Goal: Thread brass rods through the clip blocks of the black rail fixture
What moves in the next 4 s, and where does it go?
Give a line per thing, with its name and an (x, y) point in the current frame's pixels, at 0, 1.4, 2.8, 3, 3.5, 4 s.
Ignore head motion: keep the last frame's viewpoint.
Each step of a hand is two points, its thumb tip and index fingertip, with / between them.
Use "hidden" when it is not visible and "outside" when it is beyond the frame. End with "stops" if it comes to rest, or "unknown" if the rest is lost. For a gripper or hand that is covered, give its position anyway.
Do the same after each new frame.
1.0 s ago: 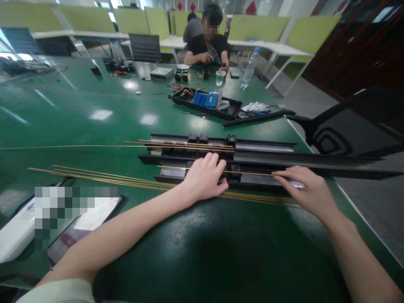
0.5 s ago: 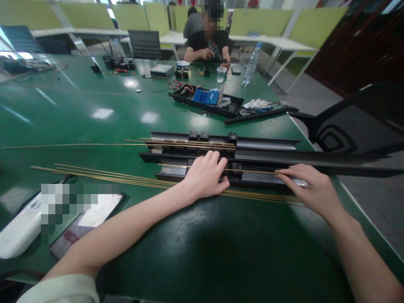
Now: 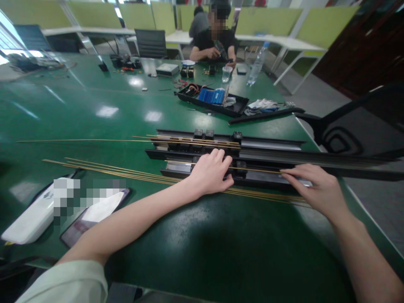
thin brass rod: (236, 168) (241, 168) (244, 169) stops
right hand: (285, 176)/(283, 174) (288, 176)/(285, 174) (289, 176)/(289, 173) (289, 176)/(291, 174) stops

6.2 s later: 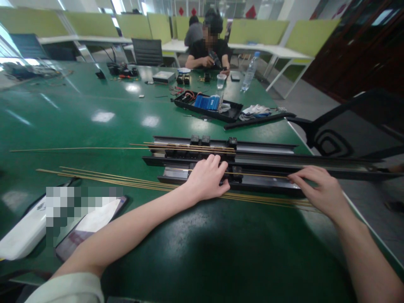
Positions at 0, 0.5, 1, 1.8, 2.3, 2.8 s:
thin brass rod: (249, 174) (249, 175) (251, 174) (254, 175) (258, 175) (263, 175)
left hand: (226, 179)/(222, 171) (226, 179)/(222, 171) (226, 179)/(222, 171) (226, 178)/(223, 167) (213, 178)/(217, 163) (206, 176)/(211, 163)
right hand: (292, 177)/(291, 181) (287, 179)/(291, 179) (290, 178)/(293, 178) (293, 179)/(295, 179) (303, 180)/(305, 178) (312, 180)/(314, 178)

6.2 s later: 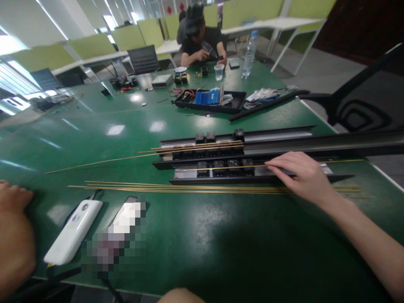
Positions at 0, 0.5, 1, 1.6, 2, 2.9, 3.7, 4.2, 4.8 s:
right hand: (272, 170)/(266, 167) (274, 170)/(267, 167) (288, 168)/(281, 167) (296, 167)/(289, 166) (302, 166)/(296, 164) (308, 165)/(303, 163) (336, 163)/(331, 162) (381, 161)/(383, 162) (258, 167)/(258, 167)

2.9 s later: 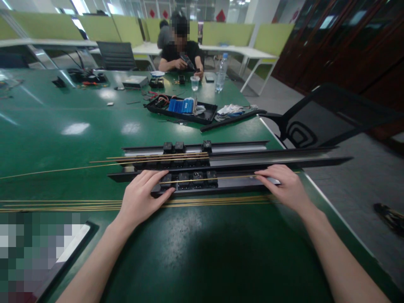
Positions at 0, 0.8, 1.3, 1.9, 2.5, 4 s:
right hand: (258, 178)/(255, 175) (278, 176)/(276, 174) (307, 173)/(309, 174) (217, 180)/(218, 179) (218, 180)/(220, 182) (233, 179)/(234, 182)

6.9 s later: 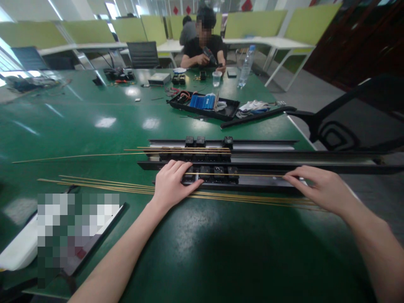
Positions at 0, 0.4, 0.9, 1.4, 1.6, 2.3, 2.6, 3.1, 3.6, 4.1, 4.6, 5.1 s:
right hand: (288, 178)/(286, 179) (296, 179)/(294, 179) (303, 179)/(302, 179) (309, 180)/(308, 179) (311, 180)/(311, 179) (322, 181)/(328, 180) (333, 178)/(343, 180) (279, 169)/(277, 168) (237, 177)/(236, 166) (249, 174)/(254, 176) (253, 174)/(258, 179) (254, 174)/(260, 178)

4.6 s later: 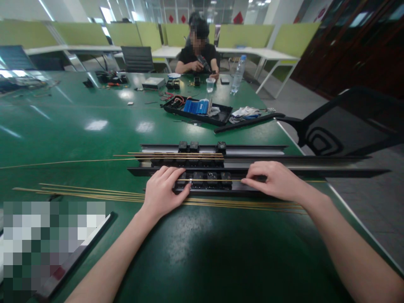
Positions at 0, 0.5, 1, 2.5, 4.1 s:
right hand: (244, 180)/(250, 184) (245, 180)/(252, 184) (246, 180)/(253, 184) (249, 180)/(256, 184) (277, 182)/(281, 182)

